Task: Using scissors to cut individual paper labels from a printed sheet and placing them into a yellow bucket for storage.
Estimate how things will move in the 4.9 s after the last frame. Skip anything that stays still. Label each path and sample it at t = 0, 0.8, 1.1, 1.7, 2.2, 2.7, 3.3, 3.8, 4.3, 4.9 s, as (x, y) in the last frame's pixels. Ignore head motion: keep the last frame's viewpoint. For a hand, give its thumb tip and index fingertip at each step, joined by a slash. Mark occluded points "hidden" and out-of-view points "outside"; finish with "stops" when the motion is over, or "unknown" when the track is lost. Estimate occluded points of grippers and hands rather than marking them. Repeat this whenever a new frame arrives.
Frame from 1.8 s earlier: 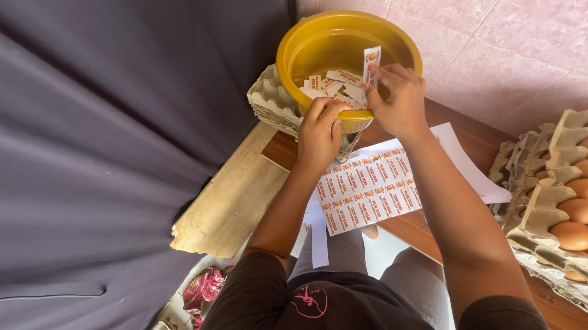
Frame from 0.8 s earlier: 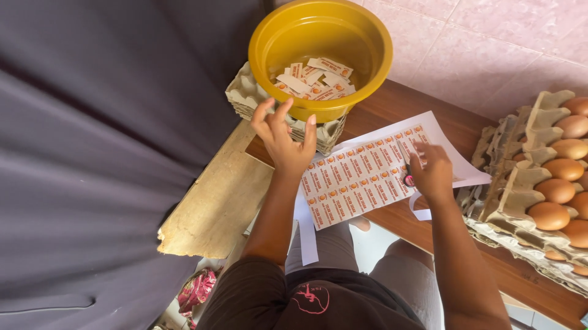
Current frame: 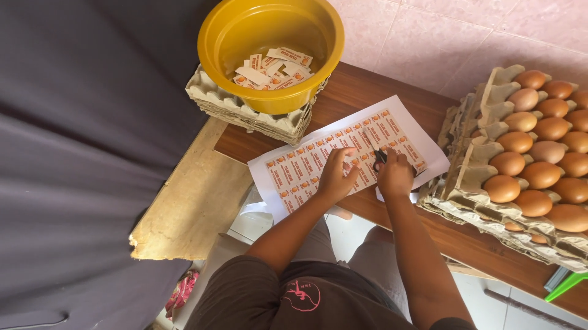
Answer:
printed label sheet: (342, 160) (342, 160) (344, 163) (336, 166) (325, 164) stops
black-handled scissors: (378, 154) (394, 151) (402, 151) (403, 153) (379, 160) (374, 165) (382, 148) stops
left hand: (357, 166)/(354, 151) (389, 170)/(394, 170) (399, 154)/(405, 161) (386, 125)/(383, 123) (375, 99)/(372, 97) (374, 98)/(372, 95) (384, 104)/(381, 100) stops
right hand: (382, 167)/(389, 152) (382, 173)/(386, 155) (388, 168)/(396, 151) (391, 167)/(397, 156) (371, 177)/(373, 162) (375, 181)/(381, 159) (382, 161)/(395, 145) (386, 162)/(392, 145) (386, 163)/(389, 151) (386, 162)/(388, 152)

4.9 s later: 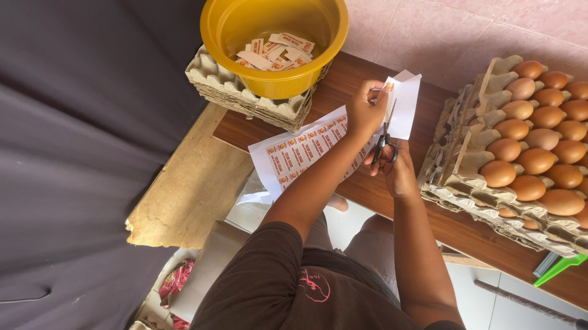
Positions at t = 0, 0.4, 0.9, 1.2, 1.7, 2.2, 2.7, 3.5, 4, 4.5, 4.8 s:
left hand: (385, 91)/(384, 87) (384, 92)/(383, 89) (383, 94)/(382, 91) (384, 93)/(381, 90) (382, 98)/(382, 93) (385, 101)/(385, 96) (389, 103)/(385, 94) (391, 110)/(383, 80) (389, 112)/(368, 79) stops
right hand: (388, 147)/(389, 138) (385, 149)/(391, 133) (381, 150)/(391, 137) (385, 147)/(390, 135) (385, 149)/(391, 135) (390, 148)/(394, 135) (397, 149)/(396, 136) (400, 147)/(393, 146) (398, 149)/(394, 146) (393, 150)/(392, 146) (393, 151)/(391, 150)

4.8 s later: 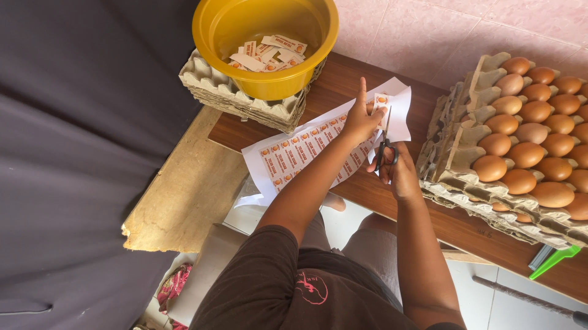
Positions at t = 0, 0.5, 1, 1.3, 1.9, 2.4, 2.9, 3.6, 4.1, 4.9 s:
right hand: (388, 149)/(386, 148) (389, 149)/(384, 150) (389, 150)/(385, 149) (388, 150)/(385, 147) (386, 151)/(389, 147) (380, 152)/(389, 137) (382, 149)/(390, 136) (380, 150)/(396, 134) (386, 150)/(398, 134) (378, 155)/(396, 137)

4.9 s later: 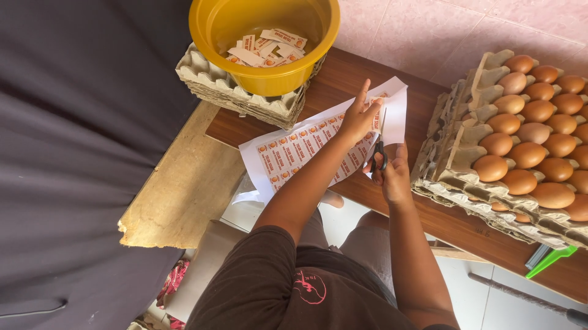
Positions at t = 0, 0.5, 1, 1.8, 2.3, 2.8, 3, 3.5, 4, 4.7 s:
right hand: (379, 152)/(397, 134) (383, 154)/(392, 136) (379, 154)/(393, 135) (381, 153)/(378, 146) (376, 154)/(395, 134) (376, 155)/(395, 135) (377, 155)/(394, 135) (380, 155)/(389, 140) (375, 153)/(398, 129) (378, 152)/(394, 133)

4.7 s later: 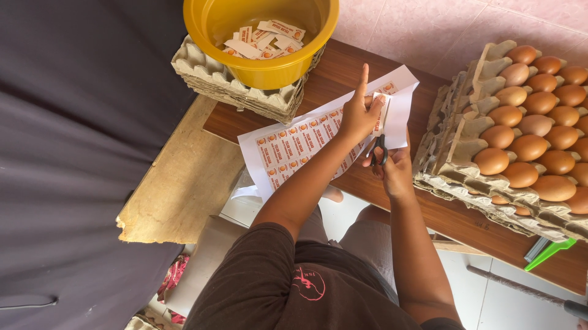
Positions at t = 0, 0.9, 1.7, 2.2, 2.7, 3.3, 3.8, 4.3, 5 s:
left hand: (379, 100)/(364, 66) (374, 98)/(364, 71) (380, 95)/(371, 65) (378, 96)/(365, 68) (379, 98)/(367, 67) (379, 98)/(368, 67) (382, 101)/(375, 71) (381, 100)/(375, 71) (387, 102)/(368, 68)
right hand: (378, 146)/(394, 126) (377, 148)/(377, 137) (384, 145)/(376, 146) (384, 143)/(375, 148) (380, 149)/(382, 150) (376, 151)/(388, 142) (383, 140)/(374, 149) (378, 143)/(372, 154) (384, 143)/(378, 148)

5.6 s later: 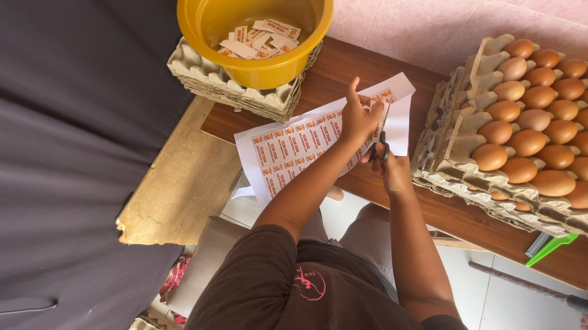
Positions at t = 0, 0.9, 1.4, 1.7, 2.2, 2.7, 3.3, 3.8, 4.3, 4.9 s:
left hand: (380, 102)/(357, 79) (386, 102)/(383, 77) (385, 103)/(381, 78) (384, 103)/(381, 77) (384, 105)/(381, 79) (389, 106)/(387, 80) (384, 108)/(383, 82) stops
right hand: (378, 142)/(373, 149) (383, 146)/(374, 152) (380, 141)/(380, 142) (378, 140)/(376, 149) (377, 145)/(377, 149) (385, 145)/(382, 146) (382, 145)/(395, 131) (381, 146)/(397, 129) (385, 140)/(379, 144) (382, 143)/(395, 129)

